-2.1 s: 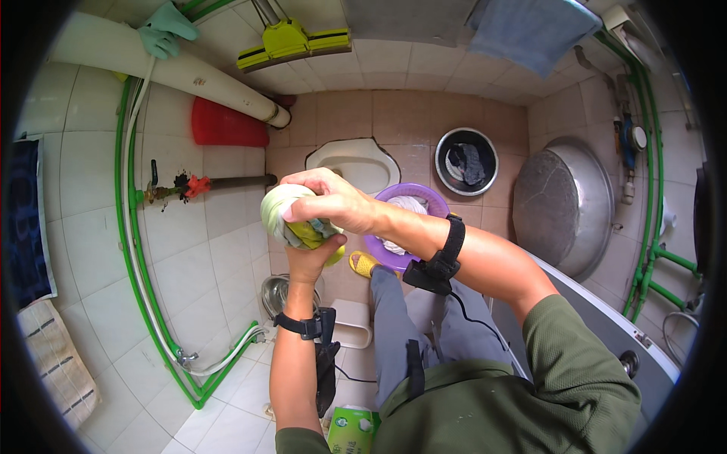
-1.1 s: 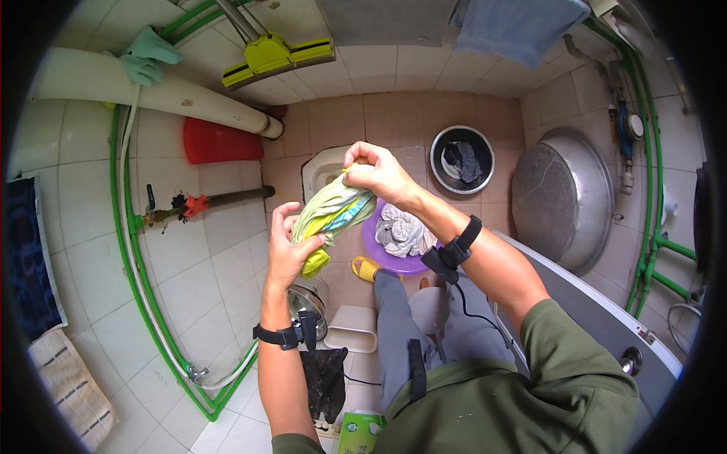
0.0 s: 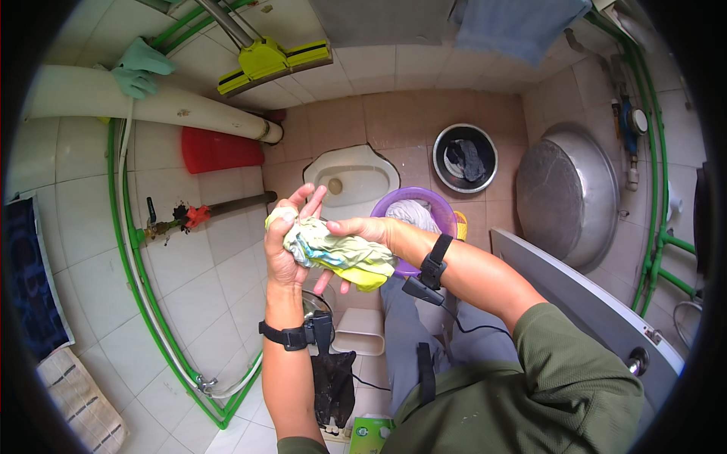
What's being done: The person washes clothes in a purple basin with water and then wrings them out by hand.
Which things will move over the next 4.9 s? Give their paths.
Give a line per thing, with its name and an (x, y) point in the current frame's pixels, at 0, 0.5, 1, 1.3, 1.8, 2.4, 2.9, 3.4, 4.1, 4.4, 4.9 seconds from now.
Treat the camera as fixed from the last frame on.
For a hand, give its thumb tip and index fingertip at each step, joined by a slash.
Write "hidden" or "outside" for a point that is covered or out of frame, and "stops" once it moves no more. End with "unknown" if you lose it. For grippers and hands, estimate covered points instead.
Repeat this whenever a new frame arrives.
pale green and neon yellow garment: (338, 251) (313, 231) (343, 197) (288, 187) (298, 209) (290, 174) (269, 193) (314, 201) (407, 240) stops
heathered gray and black garment: (469, 159) (469, 159) (469, 159) (469, 159) (469, 159) (469, 159) (469, 159) (469, 159) (470, 157) (469, 167) (472, 180)
left hand: (286, 211)/(295, 217) (298, 177)/(300, 185) (264, 176)/(279, 190) (256, 196)/(270, 180) (285, 201)/(290, 192) (311, 183)/(305, 172) (281, 195)/(280, 202) (328, 200)/(320, 198) (410, 263)/(401, 251) (401, 252)/(394, 244) (431, 229)/(419, 209)
right hand: (325, 222)/(305, 259) (301, 258)/(296, 251) (304, 230)/(312, 220) (295, 210)/(304, 184) (317, 161)/(317, 159) (305, 244)/(302, 234) (301, 226)/(306, 219) (349, 231)/(344, 193) (470, 174)/(484, 167) (475, 172)/(481, 172) (481, 191)/(484, 189)

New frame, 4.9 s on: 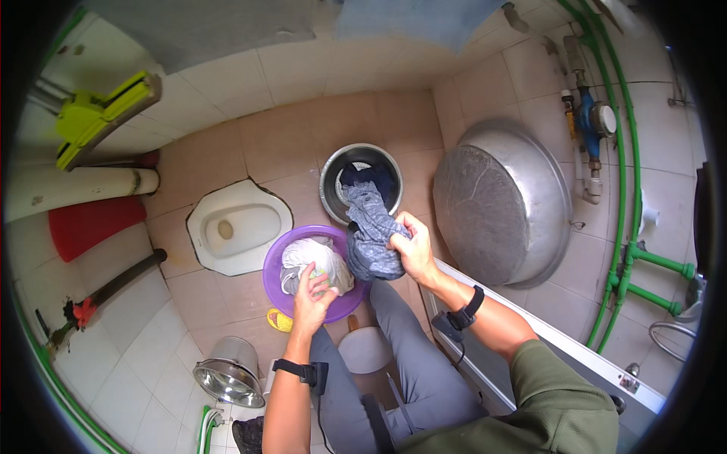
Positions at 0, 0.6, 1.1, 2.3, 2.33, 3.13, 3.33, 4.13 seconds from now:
heathered gray and black garment: (373, 233) (157, 445) hidden hidden hidden hidden hidden hidden
left hand: (331, 290)/(314, 264) (114, 362)/(113, 329) unknown
right hand: (388, 240)/(393, 236) (172, 324)/(209, 315) unknown

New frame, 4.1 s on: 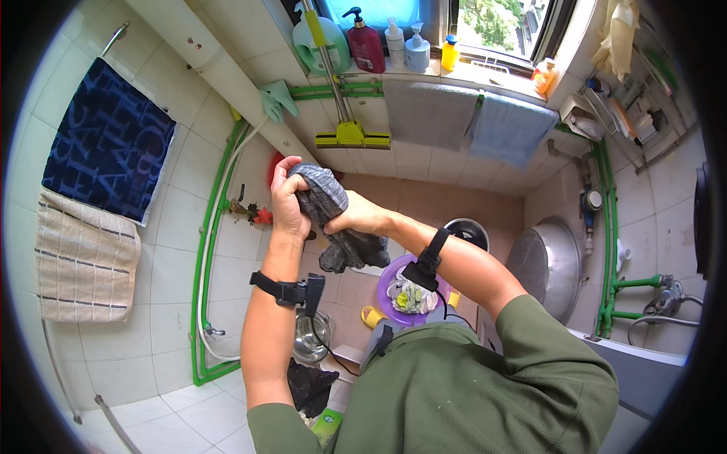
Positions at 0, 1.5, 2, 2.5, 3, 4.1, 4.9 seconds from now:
heathered gray and black garment: (333, 213) (338, 211) (333, 197) (327, 211) (330, 210) (299, 184) (308, 204)
left hand: (303, 180)/(301, 158) (319, 217)/(321, 212) (301, 198)/(305, 175) (325, 194)/(336, 191) (306, 182)/(310, 184) (316, 190)/(315, 196) (295, 182)/(300, 180)
right hand: (328, 231)/(319, 213) (344, 219)/(351, 215) (307, 201)/(317, 194) (310, 172)/(325, 172) (385, 188)/(343, 197) (323, 222)/(328, 214) (340, 190)/(343, 177)

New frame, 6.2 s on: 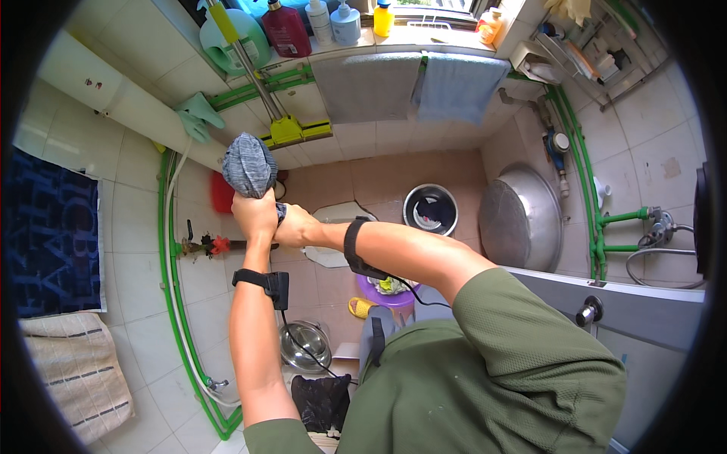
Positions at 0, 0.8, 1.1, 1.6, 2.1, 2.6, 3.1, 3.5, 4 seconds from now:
heathered gray and black garment: (251, 170) (324, 232) (368, 269) (379, 269) stops
navy blue garment: (433, 209) (433, 209) (433, 209) (433, 209) (438, 219) (411, 219) (330, 222) (291, 226) (284, 237)
left hand: (268, 184)/(258, 184) (341, 241)/(329, 237) (380, 274)/(368, 267) (396, 297)/(387, 287) (393, 278)/(387, 269) (418, 241)/(385, 197) (354, 237)/(312, 198) (285, 207)/(258, 182) (210, 197)/(235, 211)
right hand: (267, 240)/(273, 232) (387, 234)/(388, 216) (436, 246)/(438, 237) (447, 223)/(445, 208) (450, 223)/(445, 220) (424, 212)/(415, 214) (321, 204)/(323, 207) (272, 182)/(272, 167) (263, 193)/(257, 229)

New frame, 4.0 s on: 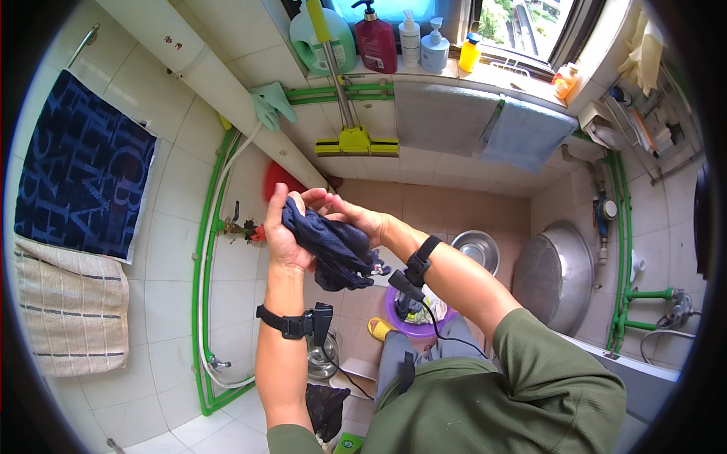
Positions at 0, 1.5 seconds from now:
navy blue garment: (335, 245) (342, 213)
left hand: (276, 189)/(297, 209) (272, 194)/(309, 176)
right hand: (329, 199)/(312, 231) (322, 218)/(330, 223)

